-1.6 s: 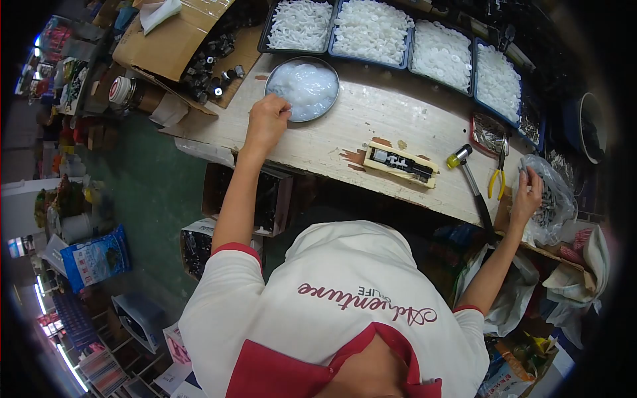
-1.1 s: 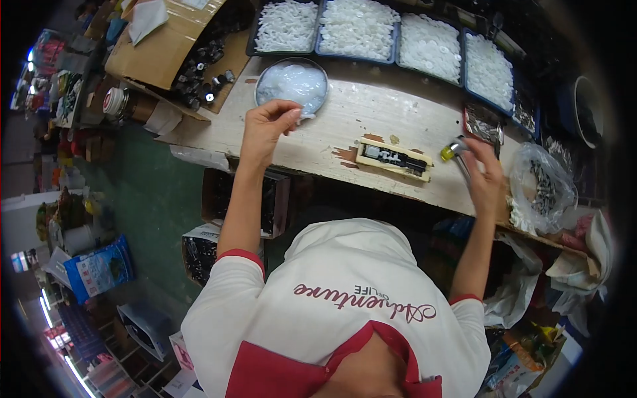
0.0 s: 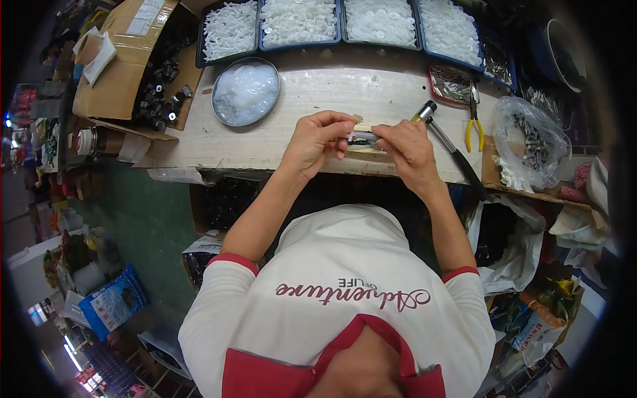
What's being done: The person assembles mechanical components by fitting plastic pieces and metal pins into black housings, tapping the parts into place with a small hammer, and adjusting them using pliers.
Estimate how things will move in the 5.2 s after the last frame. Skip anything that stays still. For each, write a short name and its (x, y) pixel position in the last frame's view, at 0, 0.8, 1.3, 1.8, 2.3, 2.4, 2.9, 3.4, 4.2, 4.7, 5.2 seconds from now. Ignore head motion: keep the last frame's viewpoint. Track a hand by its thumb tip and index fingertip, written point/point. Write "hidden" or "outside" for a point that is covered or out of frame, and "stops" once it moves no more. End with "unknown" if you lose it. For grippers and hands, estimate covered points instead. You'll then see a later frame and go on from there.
white plastic piece: (353, 132) (368, 136) (368, 136) (368, 136) (368, 136) (368, 136) (368, 136) hidden hidden hidden hidden
left hand: (351, 124)/(353, 122) (360, 145)/(359, 127) (359, 145)/(358, 136) (361, 144)/(359, 135) (361, 144)/(358, 136) (361, 143)/(358, 135) (360, 143)/(359, 135) (359, 144)/(358, 142) (359, 144)/(359, 141) (359, 143)/(359, 140) (361, 142)/(365, 134)
right hand: (381, 143)/(378, 131) (396, 137)/(395, 140) (392, 140)/(392, 142) (393, 137)/(393, 138) (392, 139)/(392, 140) (391, 139)/(392, 140) (392, 138)/(393, 140) (393, 139)/(399, 142) (388, 137)/(398, 137) (402, 129)/(406, 126) (486, 44)/(481, 31)

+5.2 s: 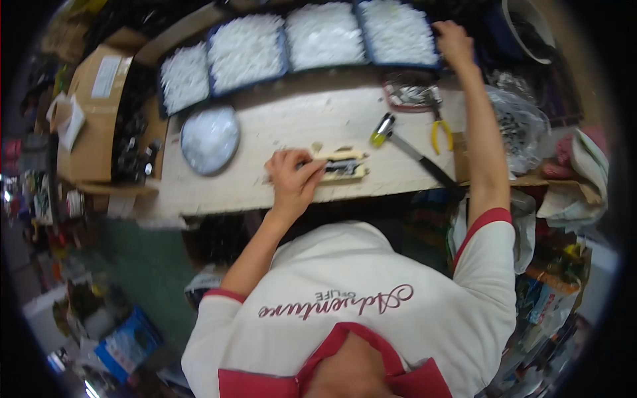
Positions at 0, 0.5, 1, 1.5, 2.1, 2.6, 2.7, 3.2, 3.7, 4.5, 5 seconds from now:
small hammer with yellow tip: (419, 157) (419, 157) (419, 157) (419, 157) (414, 162) (396, 187) (390, 188) (375, 192) (377, 159) (382, 165) (413, 154)
black plastic housing: (333, 167) (333, 167) (333, 167) (333, 167) (333, 167) (333, 167) (333, 167) (333, 167) (333, 167) (333, 167) (306, 152)
black plastic housing cover: hidden (357, 156) (331, 169) (328, 168) (326, 168) (324, 169) (325, 170) (313, 170) (313, 170) (313, 170) (304, 155)
left hand: (321, 172)/(323, 163) (312, 177)/(306, 150) (315, 177)/(321, 162) (308, 177)/(317, 163) (295, 182)/(325, 167) (292, 181)/(323, 168) (293, 182)/(325, 169) (297, 175)/(309, 149) (295, 179)/(288, 145) (293, 185)/(282, 149) (308, 163)/(306, 133)
right hand: (441, 37)/(434, 25) (375, 144)/(377, 131) (381, 148)/(381, 143) (392, 143)/(391, 141) (396, 152)/(396, 140) (363, 183)/(367, 172) (363, 178)/(367, 174) (339, 185)/(349, 181) (325, 147)/(340, 148) (333, 154)/(346, 155) (424, 126)/(438, 116)

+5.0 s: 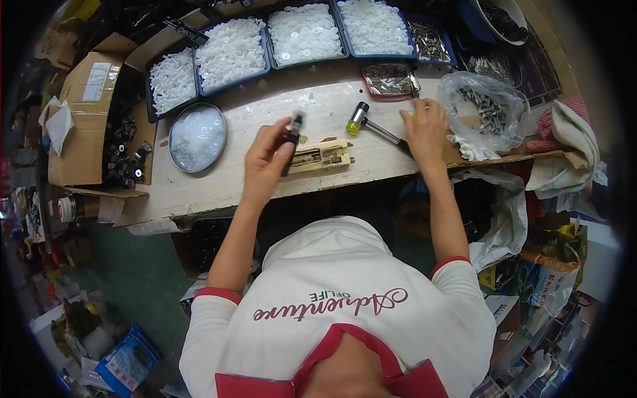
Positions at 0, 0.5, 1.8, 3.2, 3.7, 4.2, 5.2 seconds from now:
yellow-handled pliers: (416, 102) (421, 103) (331, 179) (412, 88) (415, 108) stops
black plastic housing: (292, 144) (283, 180) (283, 185) hidden hidden hidden hidden
black plastic housing cover: (291, 143) (282, 178) (283, 184) hidden hidden hidden hidden
black plastic housing: (186, 32) (186, 32) (186, 32) (186, 32) (180, 27) (274, 95) (289, 162)
left hand: (295, 151)/(291, 122) (280, 149)/(290, 141) (295, 179)/(294, 167) (144, 164)/(132, 160) (154, 168)/(145, 161) (153, 169)/(146, 163) (255, 158)/(259, 151)
right hand: (404, 111)/(417, 101) (420, 113)/(428, 107) (327, 190)/(325, 175) (395, 90)/(401, 88) (186, 49)/(181, 41) (267, 99)/(269, 89) (291, 155)/(291, 149)

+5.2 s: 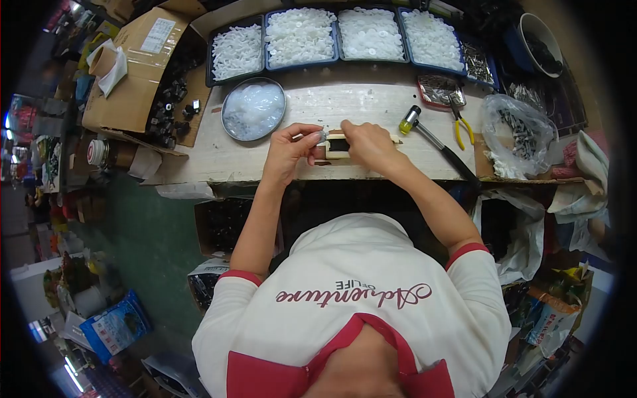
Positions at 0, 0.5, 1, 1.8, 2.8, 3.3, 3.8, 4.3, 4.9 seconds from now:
black plastic housing: (345, 145) (353, 144) (363, 144) stops
small silver motor: (322, 136) (345, 142) (340, 145) stops
small white plastic gear: hidden hidden hidden (272, 53) (286, 38) (336, 116) (351, 139) (347, 139) (348, 144)
left hand: (318, 134)/(321, 129) (347, 143)/(345, 139) (340, 141)/(338, 139) (274, 58)/(268, 55) (286, 41)/(287, 34) (334, 117)/(337, 109) (352, 145)/(352, 127) (347, 144)/(348, 129) (341, 142)/(339, 127)
right hand: (348, 140)/(348, 135) (357, 137)/(355, 137) (384, 140)/(387, 158) unknown

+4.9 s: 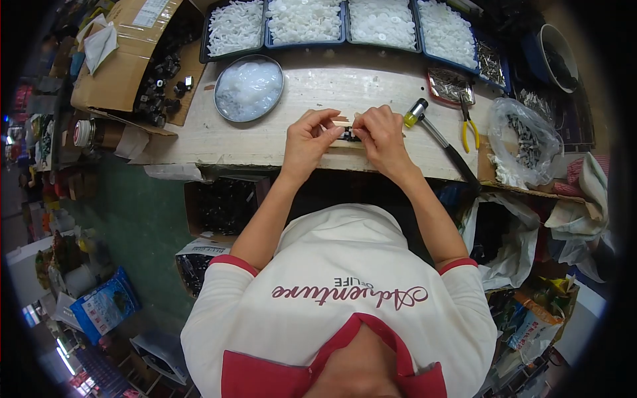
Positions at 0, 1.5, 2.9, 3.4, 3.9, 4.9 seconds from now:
small white plastic gear: hidden (385, 25) (368, 128) (361, 126) (358, 134) hidden
left hand: (342, 131)/(340, 115) (384, 24)/(382, 22) (362, 126)/(367, 124) (351, 129)/(359, 121) (354, 141)/(356, 128) (441, 41)/(437, 34)
right hand: (358, 131)/(360, 129) (451, 86)/(445, 82) (381, 128)/(373, 120) (370, 134)/(372, 127) (372, 137)/(369, 132) (448, 94)/(448, 92)

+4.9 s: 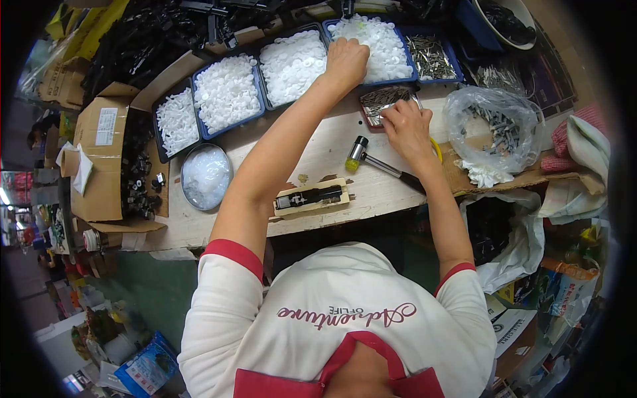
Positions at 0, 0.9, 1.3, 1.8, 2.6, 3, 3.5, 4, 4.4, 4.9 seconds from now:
small white plastic gear: hidden (309, 162) (298, 204) (297, 208) (292, 198) (298, 200) hidden hidden hidden hidden
thin metal pin: hidden hidden (312, 187) (296, 203) (294, 198) hidden hidden hidden hidden hidden
left hand: (364, 61)/(358, 55) (309, 165)/(309, 155) (294, 208)/(302, 194) (293, 213)/(297, 205) (292, 203)/(291, 196) (294, 206)/(289, 200) (300, 206)/(297, 202) (307, 203)/(302, 194) (306, 203)/(305, 199) (189, 138)/(182, 135)
right hand: (385, 121)/(384, 118) (387, 111)/(385, 108) (318, 183)/(317, 180) (299, 201)/(304, 197) (302, 204)/(299, 200) (311, 200)/(309, 198) (310, 202)/(309, 199) (361, 166)/(363, 163) (478, 127)/(482, 112) (468, 116)/(472, 106)

